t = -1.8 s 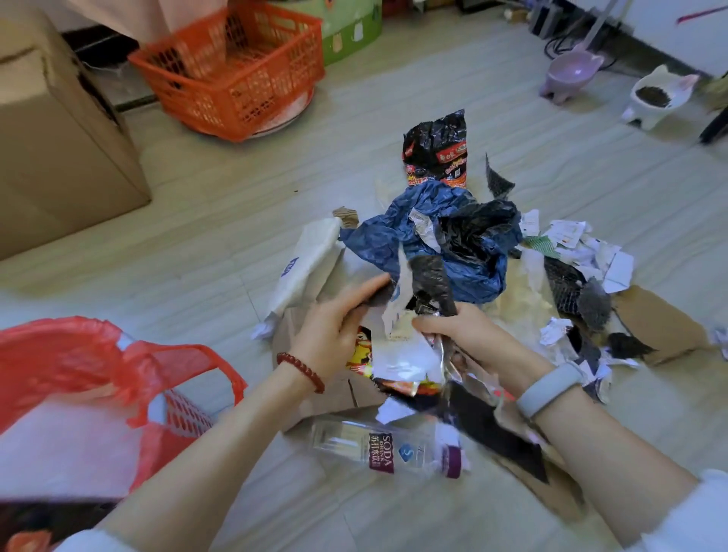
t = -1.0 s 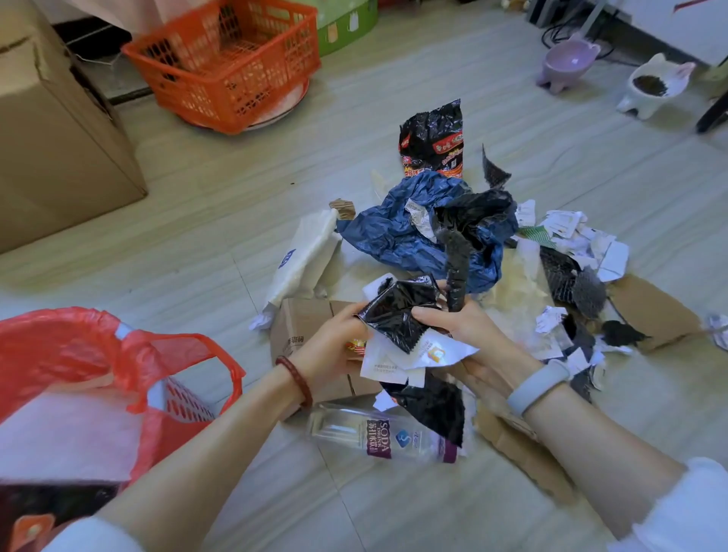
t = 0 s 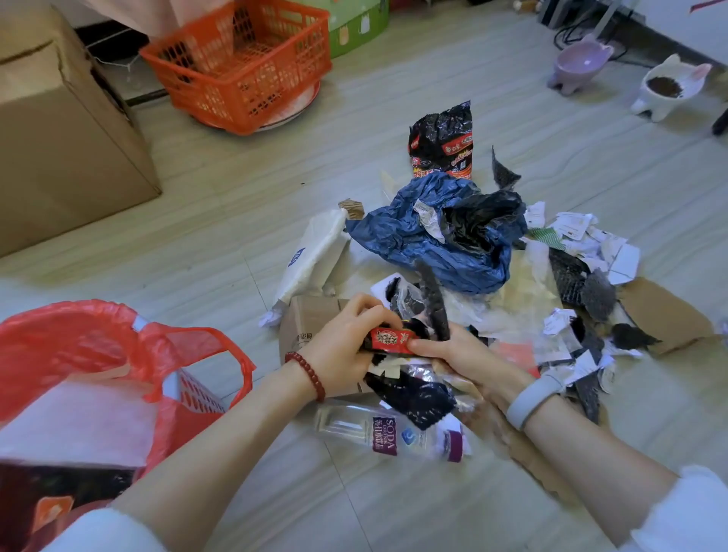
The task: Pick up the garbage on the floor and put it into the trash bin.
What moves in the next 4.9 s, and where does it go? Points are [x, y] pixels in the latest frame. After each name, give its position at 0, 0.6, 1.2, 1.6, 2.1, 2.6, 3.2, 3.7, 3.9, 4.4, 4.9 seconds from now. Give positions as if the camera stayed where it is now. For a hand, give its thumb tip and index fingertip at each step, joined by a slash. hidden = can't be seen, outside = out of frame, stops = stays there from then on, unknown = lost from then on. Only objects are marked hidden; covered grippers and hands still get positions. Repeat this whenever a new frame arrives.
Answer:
bunch of snack wrappers and packaging: [404, 353] [362, 309] outside outside outside [127, 462] [56, 473] [56, 473] [56, 473] hidden hidden
black bubble wrap strip with paper scraps: hidden [445, 350] [445, 350] [445, 350] [445, 350] [445, 350] [445, 350] [445, 350] [445, 350] [445, 350] [450, 334]
crumpled clear plastic film: hidden hidden hidden hidden hidden hidden hidden [422, 310] [422, 310] [441, 308] [557, 275]
left hand: [371, 344]/[401, 318] [357, 316]/[358, 304] outside outside outside outside outside [307, 270]/[309, 244] [394, 334]/[366, 291] [404, 356]/[412, 322] [391, 328]/[410, 313]
right hand: [405, 347]/[409, 341] [387, 268]/[366, 257] [27, 276]/[1, 265] [110, 405]/outside outside [145, 514]/[107, 473] outside/[39, 469] [377, 245]/[366, 252] [460, 295]/[449, 277] [478, 315]/[459, 306] [565, 240]/[558, 238]

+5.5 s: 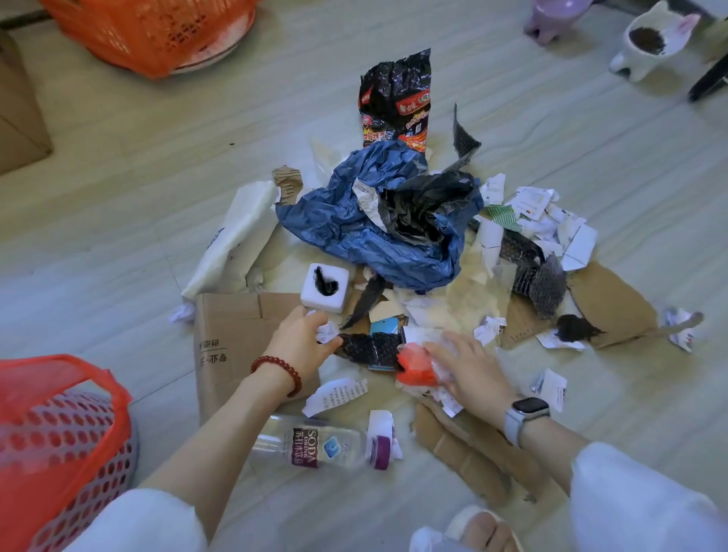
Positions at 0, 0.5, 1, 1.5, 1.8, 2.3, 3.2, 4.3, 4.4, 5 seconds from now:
black bubble wrap strip with paper scraps: [370, 349] [366, 358] [373, 374] [370, 364] [370, 361] [360, 353] [347, 372] [346, 419] [344, 411] [22, 121]
crumpled clear plastic film: [493, 350] [499, 417] [499, 417] [499, 417] [499, 417] [499, 417] [411, 380] [400, 407] [383, 409] [147, 227]
small white and black barcode box: hidden [430, 309] [416, 302] [416, 302] [416, 302] [416, 302] [416, 302] [416, 302] [416, 302] hidden
left hand: [337, 334]/[321, 339] [306, 310]/[318, 302] [330, 368]/[332, 364] [333, 357]/[333, 354] [330, 341]/[342, 339] [314, 347]/[315, 348] [294, 369]/[306, 366] [317, 423]/[323, 413] [323, 419]/[325, 409] [76, 145]/[82, 122]
right hand: [442, 373]/[423, 338] [475, 331]/[469, 341] [413, 385]/[412, 351] [405, 425]/[399, 359] [411, 444]/[406, 371] [457, 436]/[426, 421] [426, 362]/[423, 349] [388, 462]/[382, 442] [383, 432]/[381, 422] [200, 197]/[217, 227]

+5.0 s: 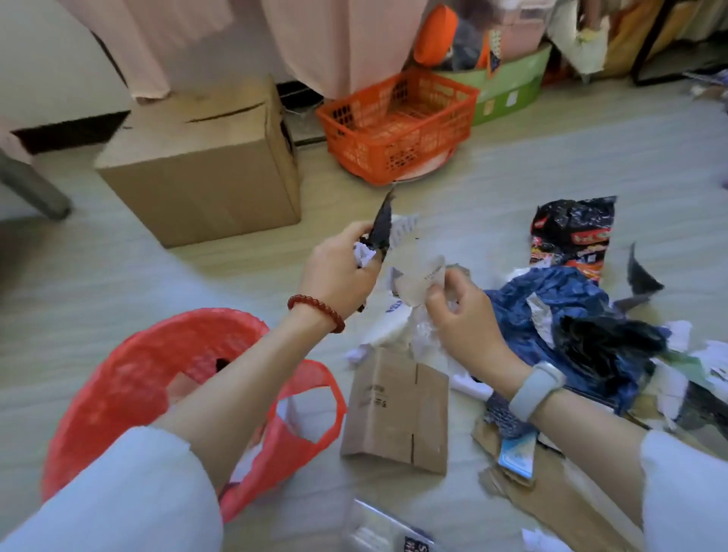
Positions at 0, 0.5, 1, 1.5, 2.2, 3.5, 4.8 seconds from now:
black bubble wrap strip with paper scraps: [379, 233] [153, 414] [83, 454] stops
crumpled clear plastic film: [423, 302] [201, 439] [195, 429] stops
small white and black barcode box: hidden hidden hidden [542, 404] [546, 428] [550, 464] [623, 529]
clear plastic bag: [655, 468] [655, 468] [655, 468] [655, 468] [655, 468] [655, 468] outside
gray bubble wrap piece with blue card: [508, 415] [508, 415] [508, 415] [508, 415] [489, 405] [472, 454] [480, 507]
left hand: [377, 242]/[381, 229] [162, 414]/[161, 376] [214, 333]/[224, 314] [464, 391]/[468, 365] [485, 451]/[502, 422] [476, 444]/[473, 442] outside/[522, 550]
right hand: [430, 283]/[436, 305] [187, 395]/[178, 389] [281, 310]/[262, 313] [546, 408]/[546, 379] [542, 451]/[552, 405] [558, 477]/[541, 441] outside/[615, 490]

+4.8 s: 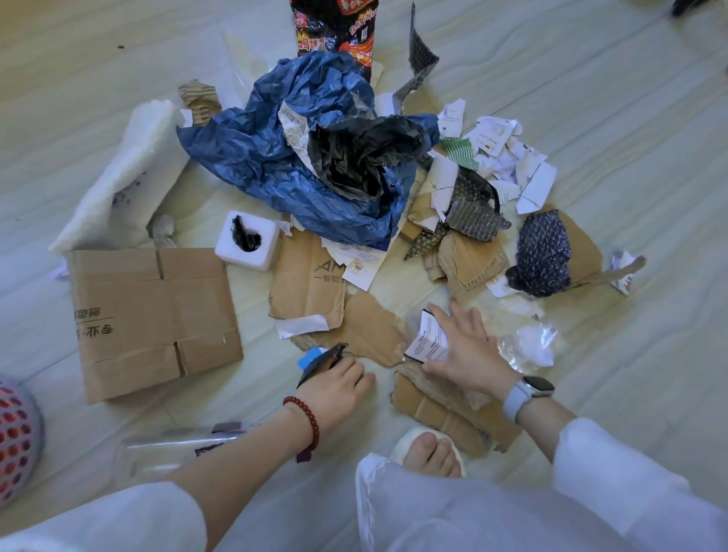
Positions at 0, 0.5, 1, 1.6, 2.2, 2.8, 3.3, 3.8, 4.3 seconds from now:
small white and black barcode box: [429, 338] [436, 336] [458, 204] hidden outside outside outside outside outside
clear plastic bag: [518, 341] [517, 342] [405, 241] hidden hidden outside outside outside outside
gray bubble wrap piece with blue card: [322, 362] [315, 340] [290, 186] outside outside outside outside outside hidden
left hand: [339, 401]/[352, 391] [348, 362]/[363, 373] [255, 139]/[272, 143] unknown
right hand: [419, 364]/[427, 304] [438, 343]/[438, 309] [418, 208]/[417, 194] unknown

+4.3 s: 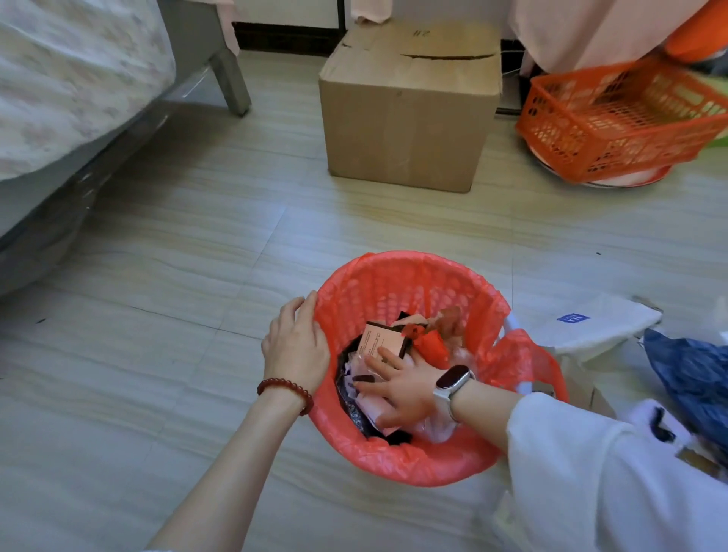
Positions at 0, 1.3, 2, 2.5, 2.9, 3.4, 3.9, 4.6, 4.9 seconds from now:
small white paper scrap: hidden [718, 534] outside outside outside outside outside outside outside
left hand: [312, 321]/[313, 289] [665, 519]/[668, 502] outside outside outside outside outside outside outside
right hand: [376, 415]/[355, 377] outside outside outside outside outside outside outside outside

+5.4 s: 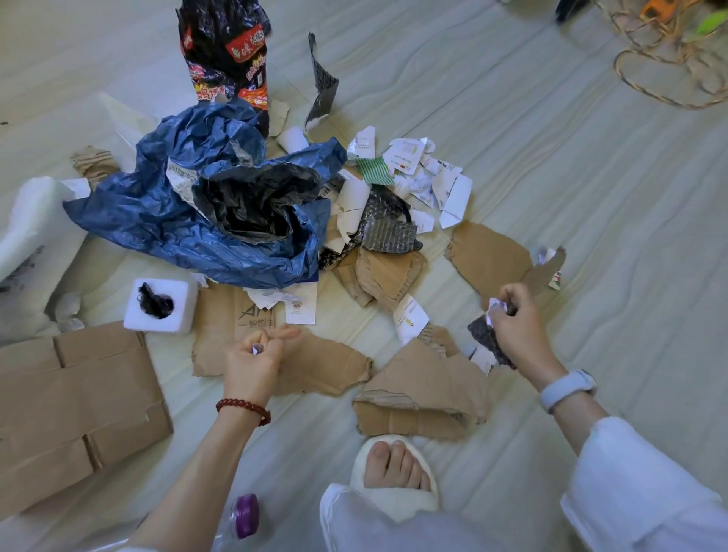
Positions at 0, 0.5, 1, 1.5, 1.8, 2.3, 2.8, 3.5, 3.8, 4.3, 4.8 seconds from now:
dark bubble wrap piece with paper scraps: [489, 330] [491, 356] [481, 339] [472, 302] [427, 318] [399, 325] [397, 327] [318, 283] outside outside outside
small white paper scrap: [257, 348] [271, 348] [267, 349] [278, 350] [272, 345] [280, 353] [276, 352] [190, 253] outside outside hidden
left hand: [280, 344]/[262, 359] [293, 336]/[297, 333] [279, 324]/[294, 355] [295, 346]/[299, 347] [284, 337]/[289, 328] [291, 336]/[295, 336] [287, 337]/[293, 337] [192, 238]/[201, 250] outside unknown
right hand: [492, 304]/[494, 308] [469, 344]/[488, 372] [476, 347]/[481, 343] [476, 307]/[473, 308] [427, 321]/[432, 315] [391, 317]/[422, 294] [393, 352]/[406, 336] [290, 254]/[290, 266] outside unknown

